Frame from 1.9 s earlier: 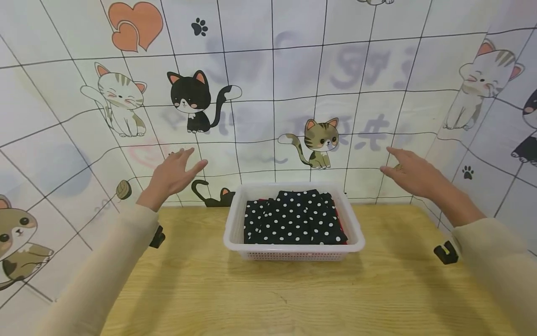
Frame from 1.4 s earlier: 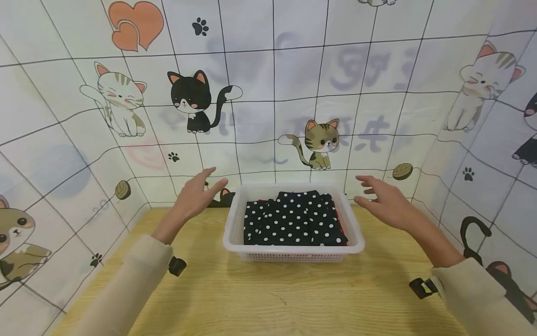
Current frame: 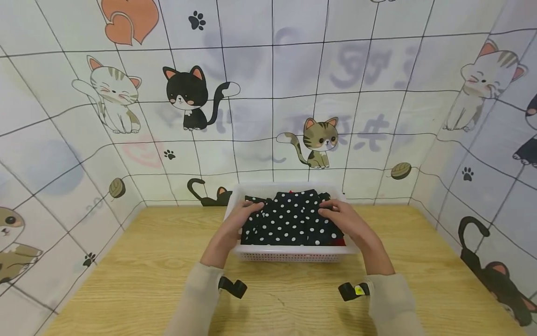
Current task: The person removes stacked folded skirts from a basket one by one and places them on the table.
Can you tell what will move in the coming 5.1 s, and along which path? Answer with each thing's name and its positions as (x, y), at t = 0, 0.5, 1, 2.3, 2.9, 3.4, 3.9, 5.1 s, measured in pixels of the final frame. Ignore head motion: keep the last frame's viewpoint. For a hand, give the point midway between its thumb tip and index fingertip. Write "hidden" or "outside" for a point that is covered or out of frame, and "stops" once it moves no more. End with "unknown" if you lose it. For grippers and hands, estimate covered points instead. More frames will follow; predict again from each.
black polka-dot skirt: (291, 220) (290, 221) (290, 218) (291, 217) (290, 217) (291, 213) (292, 210) (294, 209)
left hand: (261, 204) (267, 207) (268, 210) (270, 211) (270, 211) (269, 209) stops
right hand: (323, 209) (319, 210) (322, 205) (321, 205) (321, 205) (323, 201) (324, 198) (326, 194)

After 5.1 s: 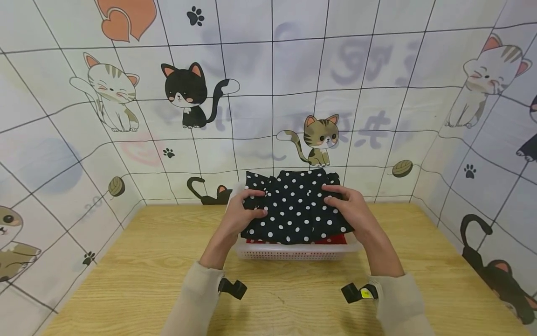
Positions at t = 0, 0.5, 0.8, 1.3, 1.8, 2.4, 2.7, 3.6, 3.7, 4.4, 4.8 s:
black polka-dot skirt: (294, 207) (275, 214) (255, 220) (219, 221) (187, 214) (168, 218) (166, 225) (161, 243) (161, 244) (168, 252) (171, 245)
left hand: (269, 204) (249, 212) (229, 218) (193, 215) (160, 211) (139, 216) (138, 221) (143, 235) (145, 236) (142, 248) (140, 245)
right hand: (327, 193) (308, 200) (291, 209) (257, 216) (225, 213) (205, 226) (203, 232) (195, 252) (196, 254) (197, 284) (197, 278)

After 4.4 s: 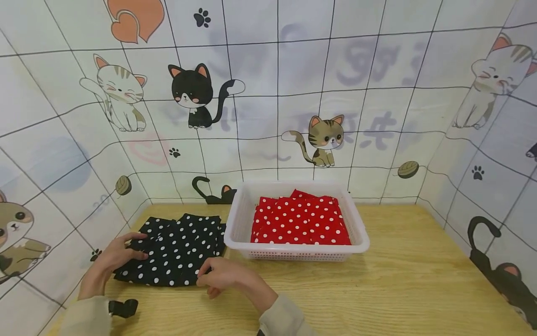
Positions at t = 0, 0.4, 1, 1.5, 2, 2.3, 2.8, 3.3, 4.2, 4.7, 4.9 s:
black polka-dot skirt: (174, 250) (176, 243) (179, 237) (180, 233) stops
left hand: (148, 246) (146, 243) (142, 242) (139, 242) (139, 238) (144, 224) (189, 203) (239, 198) (268, 206) (272, 215) (275, 216)
right hand: (201, 282) (202, 276) (210, 273) (210, 267) (204, 265) (196, 260) (255, 227) (315, 207) (331, 206) (325, 211) (324, 211)

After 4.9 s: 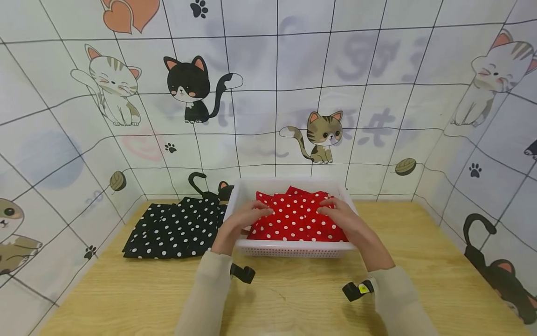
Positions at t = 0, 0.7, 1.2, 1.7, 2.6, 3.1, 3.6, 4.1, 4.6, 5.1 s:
left hand: (273, 213) (273, 214) (274, 214) (274, 213) (274, 211) (275, 209) (274, 208) (273, 206) (273, 203) (272, 200)
right hand: (322, 208) (320, 211) (319, 212) (320, 211) (323, 204) (324, 201) (324, 200) (325, 199) (328, 195) (330, 194)

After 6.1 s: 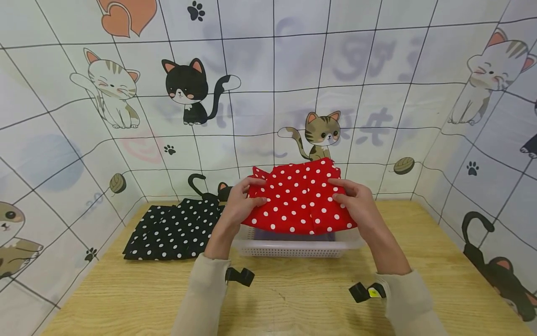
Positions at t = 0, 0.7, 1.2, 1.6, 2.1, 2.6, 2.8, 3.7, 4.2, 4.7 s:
red polka-dot skirt: (299, 199) (306, 194) (321, 195) (344, 200) (375, 202) (399, 203) (406, 206) (426, 216) (420, 226) (410, 230)
left hand: (270, 190) (272, 185) (288, 187) (310, 194) (335, 199) (359, 204) (367, 207) (393, 225) (410, 242) (398, 247)
right hand: (335, 187) (344, 182) (359, 182) (382, 184) (413, 187) (440, 188) (449, 189) (463, 200) (446, 208) (438, 217)

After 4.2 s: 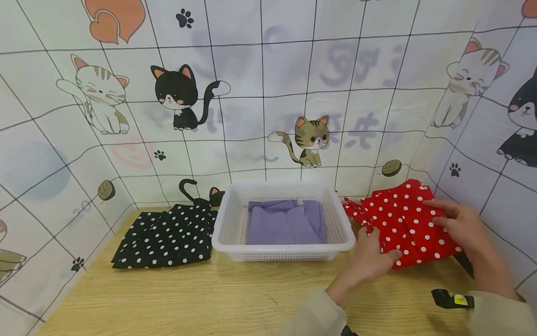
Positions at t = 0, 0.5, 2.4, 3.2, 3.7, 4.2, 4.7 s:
red polka-dot skirt: (406, 226) (397, 230) (391, 233) stops
left hand: (397, 242) (387, 248) unknown
right hand: (432, 208) (425, 217) (421, 210) (389, 194) (354, 174) (323, 193) (313, 208)

